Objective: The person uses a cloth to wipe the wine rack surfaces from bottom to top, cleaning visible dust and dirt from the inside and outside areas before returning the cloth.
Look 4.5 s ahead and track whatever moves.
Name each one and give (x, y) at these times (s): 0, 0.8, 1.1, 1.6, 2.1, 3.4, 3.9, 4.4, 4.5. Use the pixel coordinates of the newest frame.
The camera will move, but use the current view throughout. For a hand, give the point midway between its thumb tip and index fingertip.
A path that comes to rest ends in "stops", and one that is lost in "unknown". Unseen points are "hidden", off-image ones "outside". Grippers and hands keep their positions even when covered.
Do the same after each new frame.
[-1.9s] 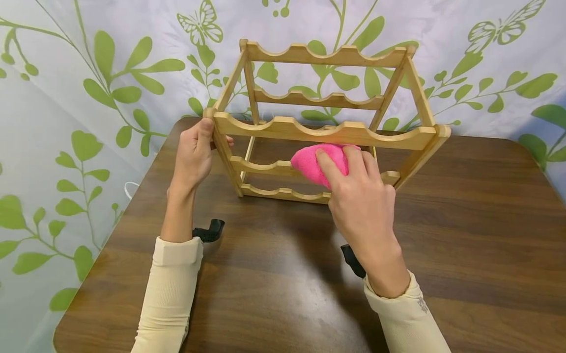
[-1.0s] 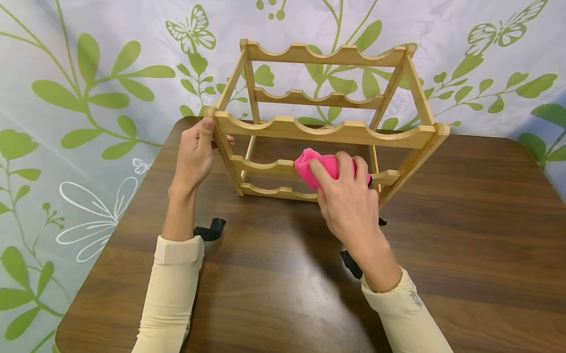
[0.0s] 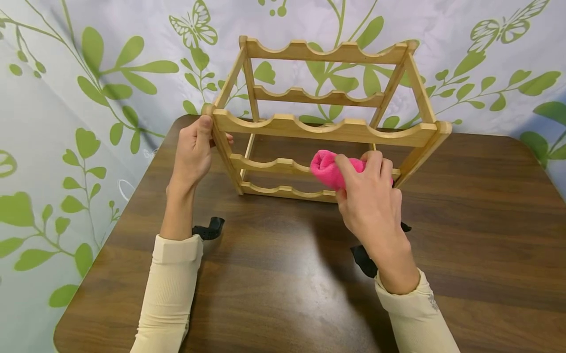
pink cloth: (339, 170) (357, 168) (356, 164) (433, 137) (400, 137) (336, 160) (371, 154) (406, 161) (434, 158)
right hand: (343, 175) (366, 175) (368, 160) (448, 126) (404, 135) (339, 160) (380, 151) (425, 149) (468, 149)

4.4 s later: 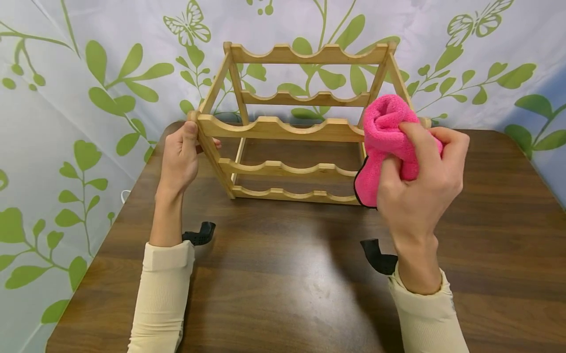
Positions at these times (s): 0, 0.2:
pink cloth: (390, 147) (417, 142)
right hand: (408, 134) (448, 130)

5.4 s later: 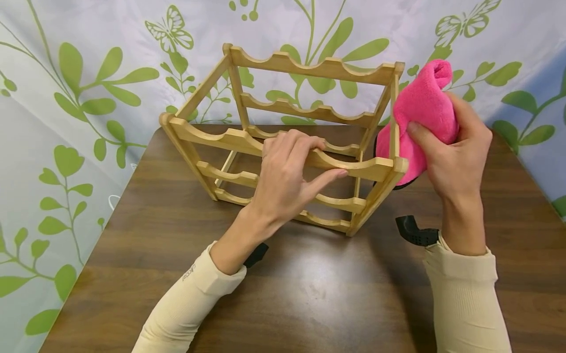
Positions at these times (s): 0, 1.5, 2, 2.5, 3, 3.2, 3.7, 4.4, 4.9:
pink cloth: (420, 121) (428, 118) (426, 125) (433, 127) (427, 132) (425, 135) (411, 149) (359, 189) (360, 191)
left hand: (340, 162) (322, 173) (297, 170) (287, 156) (290, 153) (323, 178) (337, 201) (326, 201) (319, 195)
right hand: (426, 109) (439, 103) (440, 110) (450, 110) (444, 115) (443, 118) (429, 142) (366, 192) (367, 192)

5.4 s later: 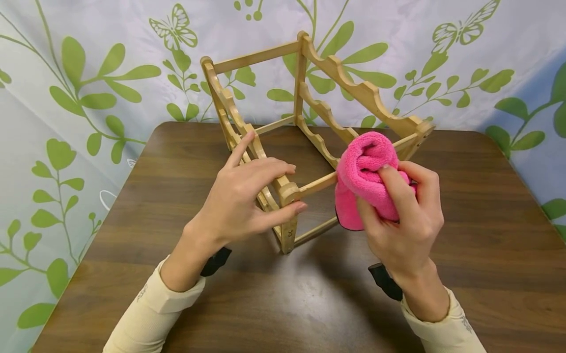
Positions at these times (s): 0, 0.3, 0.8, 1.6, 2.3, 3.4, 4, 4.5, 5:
wooden wine rack: (303, 135) (302, 135) (295, 135) (281, 135) (279, 134) (278, 133) (276, 135) stops
pink cloth: (368, 179) (377, 174) (375, 174) (382, 162) (387, 151) (376, 177) (370, 186) (366, 191) (363, 206)
left hand: (304, 190) (297, 187) (276, 182) (229, 161) (228, 156) (220, 156) (214, 160) (208, 156) (205, 156)

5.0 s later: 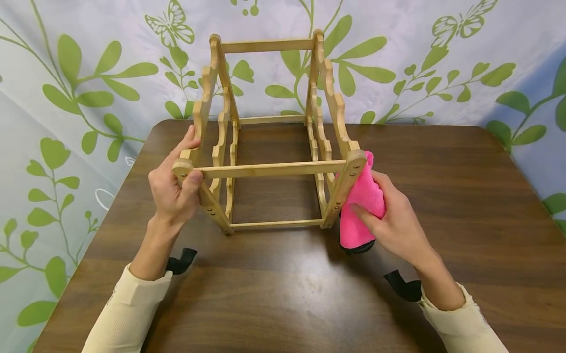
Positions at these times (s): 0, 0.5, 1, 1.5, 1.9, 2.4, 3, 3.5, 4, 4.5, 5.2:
pink cloth: (362, 203) (409, 166) (368, 173) (369, 171) (367, 167) (359, 167) (359, 159) (355, 162) (370, 156) (377, 158) (352, 158)
left hand: (200, 154) (199, 153) (197, 143) (195, 140) (192, 138) (193, 138) (191, 138) (190, 132) (239, 159) (342, 181) (334, 179)
right hand: (361, 192) (415, 162) (372, 181) (380, 168) (377, 157) (369, 154) (367, 144) (370, 145) (386, 145) (391, 152) (355, 152)

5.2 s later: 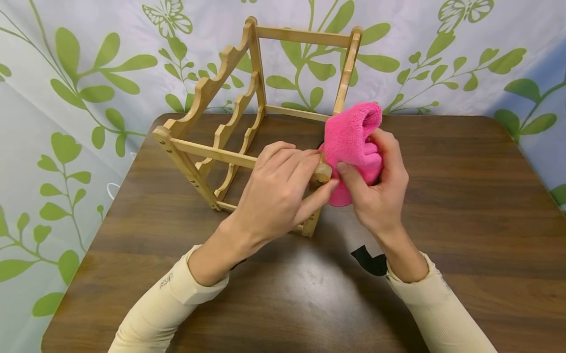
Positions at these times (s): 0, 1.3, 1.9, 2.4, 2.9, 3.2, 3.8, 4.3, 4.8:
wooden wine rack: (270, 125) (280, 125) (285, 125) (290, 124) (294, 124) (294, 124) (296, 123) (294, 124) (299, 124)
pink cloth: (352, 150) (345, 156) (347, 154) (357, 147) (368, 145) (374, 142) (384, 138) (435, 123) (443, 117)
left hand: (332, 172) (303, 181) (295, 182) (282, 182) (271, 181) (266, 180) (263, 179) (275, 175) (254, 169)
right hand: (355, 143) (353, 145) (357, 142) (369, 134) (381, 131) (388, 129) (402, 120) (456, 109) (464, 97)

